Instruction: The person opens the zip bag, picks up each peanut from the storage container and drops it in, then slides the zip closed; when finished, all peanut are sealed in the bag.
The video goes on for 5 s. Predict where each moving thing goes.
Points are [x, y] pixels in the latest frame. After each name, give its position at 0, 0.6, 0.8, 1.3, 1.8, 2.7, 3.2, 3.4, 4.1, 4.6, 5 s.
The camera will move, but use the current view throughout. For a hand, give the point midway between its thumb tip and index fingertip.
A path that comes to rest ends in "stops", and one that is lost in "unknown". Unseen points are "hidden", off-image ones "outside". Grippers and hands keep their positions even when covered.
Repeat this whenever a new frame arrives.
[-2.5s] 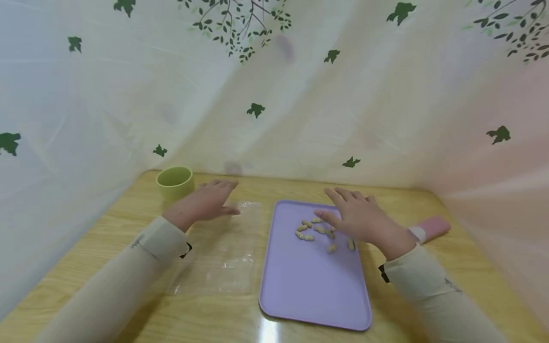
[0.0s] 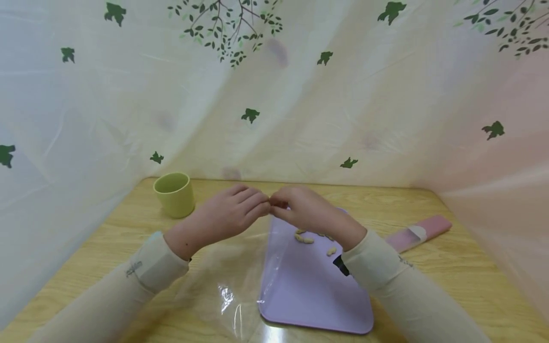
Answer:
clear plastic zip bag: [232, 272] [239, 272] [240, 271] [242, 252] [245, 238] [237, 239] [233, 235] stops
left hand: [264, 207] [270, 214] [272, 220] [274, 228] [264, 221] [264, 204] [261, 209] [261, 205] stops
right hand: [269, 213] [276, 210] [279, 208] [287, 204] [299, 204] [288, 221] [296, 218] [305, 209] [325, 206] [318, 218] [318, 222]

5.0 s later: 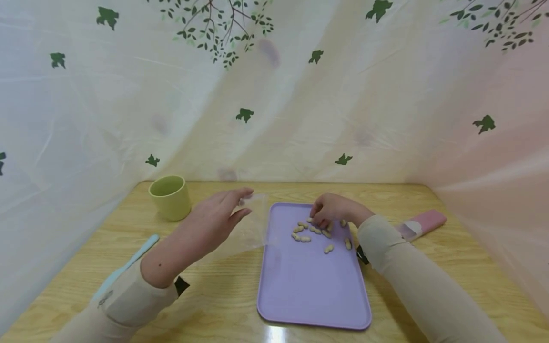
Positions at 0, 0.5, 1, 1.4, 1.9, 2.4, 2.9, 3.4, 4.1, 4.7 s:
peanut in shell: [311, 220] [310, 216] [305, 205] [284, 212] [273, 228] hidden hidden hidden hidden hidden
peanut in shell: [344, 223] [344, 223] [344, 223] [344, 223] [344, 223] [344, 223] [344, 223] [344, 223] [339, 224] [332, 227]
right hand: [313, 220] [313, 216] [307, 206] [287, 215] [274, 226] [288, 209] [331, 202] [341, 216] [336, 223] [333, 224]

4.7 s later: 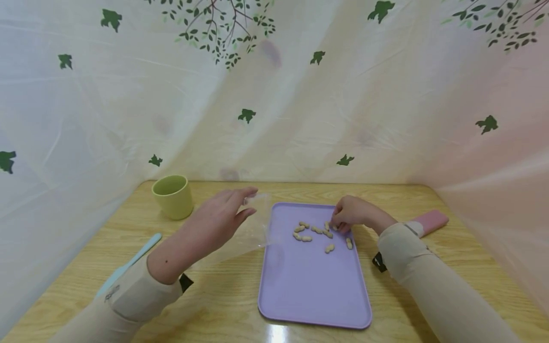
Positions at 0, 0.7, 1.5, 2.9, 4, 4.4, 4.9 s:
peanut in shell: [334, 227] [331, 221] [295, 218] hidden hidden hidden hidden
peanut in shell: [327, 226] [327, 226] [327, 226] [327, 226] [327, 226] [327, 227] [319, 210]
right hand: [334, 224] [330, 216] [294, 217] [326, 202] [327, 227] [327, 225] [319, 213]

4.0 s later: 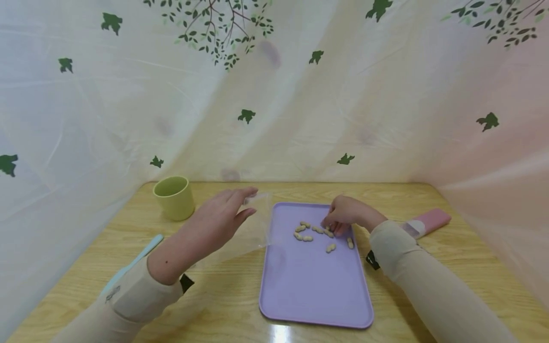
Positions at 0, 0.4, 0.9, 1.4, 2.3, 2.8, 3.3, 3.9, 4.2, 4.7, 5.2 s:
peanut in shell: [327, 226] [327, 226] [318, 210] [291, 216] hidden hidden hidden hidden hidden hidden hidden
peanut in shell: [350, 243] [350, 243] [350, 243] [350, 243] [350, 243] [350, 243] [350, 243] [346, 247] [345, 247] [343, 245] [337, 241]
right hand: [327, 227] [327, 225] [319, 212] [292, 211] [300, 210] [335, 226] [348, 238] [344, 243] [342, 244] [341, 242] [336, 237]

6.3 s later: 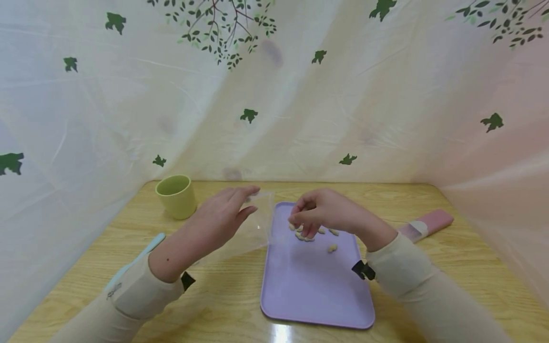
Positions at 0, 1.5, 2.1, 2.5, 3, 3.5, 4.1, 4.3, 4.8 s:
peanut in shell: [334, 232] [334, 232] [333, 232] [333, 233] [333, 230] [310, 219] [286, 225] [283, 226] hidden
right hand: [292, 222] [332, 219] [332, 230] [331, 231] [332, 225] [308, 213] [286, 221] [283, 221] [301, 207]

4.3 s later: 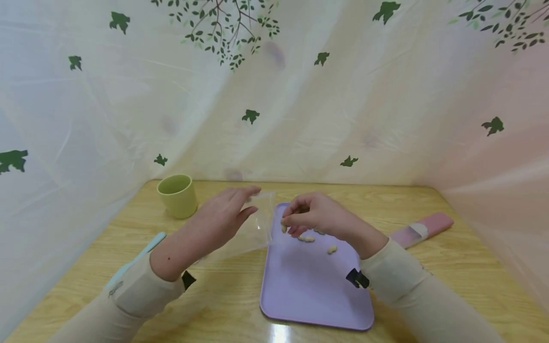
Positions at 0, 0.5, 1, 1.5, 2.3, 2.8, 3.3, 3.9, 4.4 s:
peanut in shell: [319, 232] [319, 232] [319, 232] [319, 232] [319, 232] [318, 234] [315, 223] [287, 219] [277, 225]
right hand: [284, 222] [302, 208] [317, 209] [319, 225] [317, 231] [317, 232] [315, 221] [286, 214] [279, 220]

